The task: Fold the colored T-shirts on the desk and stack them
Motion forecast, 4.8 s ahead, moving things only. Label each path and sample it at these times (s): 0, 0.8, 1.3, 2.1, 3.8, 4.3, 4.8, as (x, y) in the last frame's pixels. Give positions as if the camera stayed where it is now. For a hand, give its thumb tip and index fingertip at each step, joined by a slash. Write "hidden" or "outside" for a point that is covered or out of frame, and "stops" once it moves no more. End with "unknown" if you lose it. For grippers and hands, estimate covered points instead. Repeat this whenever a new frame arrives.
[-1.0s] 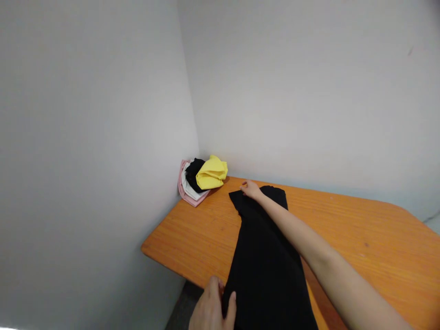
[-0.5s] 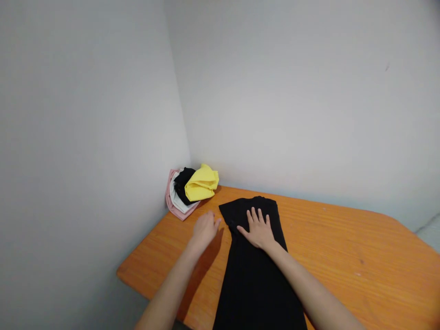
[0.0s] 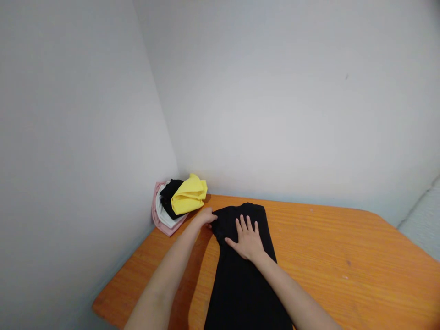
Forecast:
plain black T-shirt: (246, 270) (258, 270) outside hidden hidden hidden hidden
yellow T-shirt: (189, 194) (189, 194) (189, 194) (189, 194) (189, 194) (188, 192) (244, 273)
left hand: (217, 218)/(214, 217) (250, 234)/(249, 222) (227, 302)/(237, 276) (205, 328)/(206, 325) (206, 268)/(208, 256) (184, 208)/(187, 208) (202, 297)/(215, 297)
right hand: (226, 238)/(237, 220) (202, 318)/(197, 298) outside outside unknown

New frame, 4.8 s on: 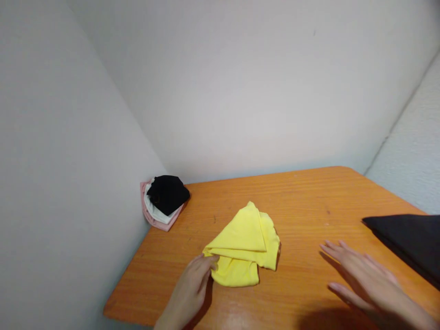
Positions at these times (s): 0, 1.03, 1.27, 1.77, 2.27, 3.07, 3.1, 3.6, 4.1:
yellow T-shirt: (244, 246) (279, 312) (300, 329) (300, 300) (300, 275) (261, 247) (261, 247) (262, 243) (259, 233)
left hand: (208, 274)/(220, 271) (260, 318)/(255, 291) (202, 321)/(207, 294) unknown
right hand: (330, 277)/(322, 252) (317, 300)/(307, 300) (427, 312)/(393, 288) unknown

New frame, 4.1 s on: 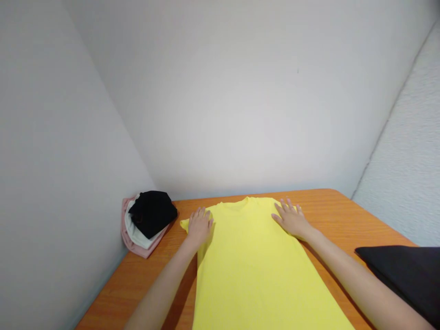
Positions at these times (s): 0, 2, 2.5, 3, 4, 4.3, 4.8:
yellow T-shirt: (253, 268) (234, 287) (232, 275) (235, 268) (230, 255) (230, 245) (230, 248)
left hand: (210, 220)/(209, 213) outside unknown
right hand: (273, 217)/(276, 206) (238, 177)/(241, 181) (198, 209)/(201, 205) (206, 227)/(210, 212) (202, 226)/(208, 212) (191, 261)/(202, 232) (188, 293)/(191, 266)

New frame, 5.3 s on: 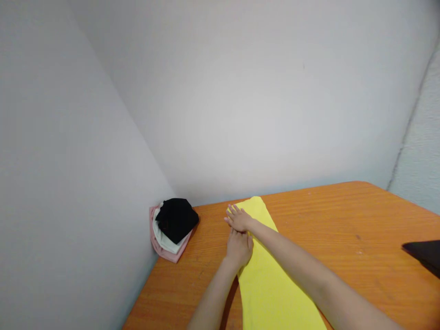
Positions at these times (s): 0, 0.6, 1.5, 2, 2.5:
yellow T-shirt: (269, 273) (270, 307) outside outside (317, 325)
left hand: (251, 237)/(249, 226) (248, 230)/(243, 218) outside (231, 272)/(231, 270) unknown
right hand: (226, 219)/(226, 211) (251, 246)/(248, 226) outside (329, 319)/(319, 293) (353, 326)/(350, 316)

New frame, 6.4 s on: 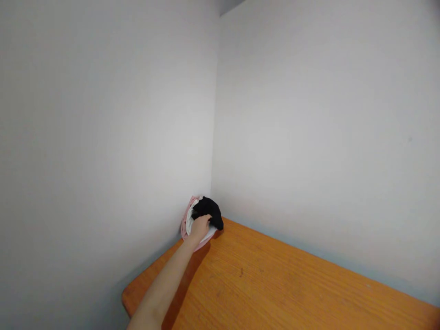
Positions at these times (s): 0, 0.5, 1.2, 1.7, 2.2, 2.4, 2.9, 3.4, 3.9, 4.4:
black T-shirt with heart print: (208, 211) outside outside outside outside outside outside outside outside outside
left hand: (212, 223)/(217, 219) (219, 329)/outside outside outside/(224, 315) (251, 223)/(261, 209) (270, 240)/(271, 230) (271, 303)/(265, 275) outside/(270, 317) outside unknown

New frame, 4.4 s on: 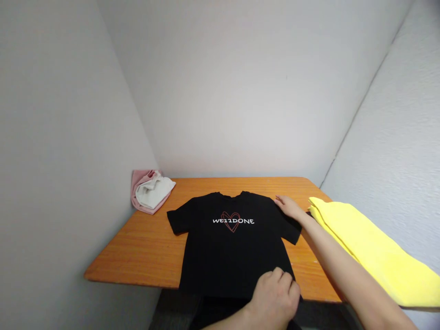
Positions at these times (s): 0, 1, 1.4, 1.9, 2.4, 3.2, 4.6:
black T-shirt with heart print: (234, 240) (208, 250) (208, 250) (208, 247) (209, 237) (211, 240) (213, 263)
left hand: (297, 304)/(295, 294) (183, 295)/(180, 300) (180, 289)/(183, 290) (156, 254)/(158, 260) (177, 217)/(170, 221) (210, 226)/(213, 216) (195, 237)/(188, 238)
right hand: (276, 200)/(274, 200) (185, 200)/(188, 198) (203, 207)/(208, 204) (183, 209)/(182, 209) (180, 249)/(193, 225) (197, 282)/(188, 262) (226, 237)/(237, 236)

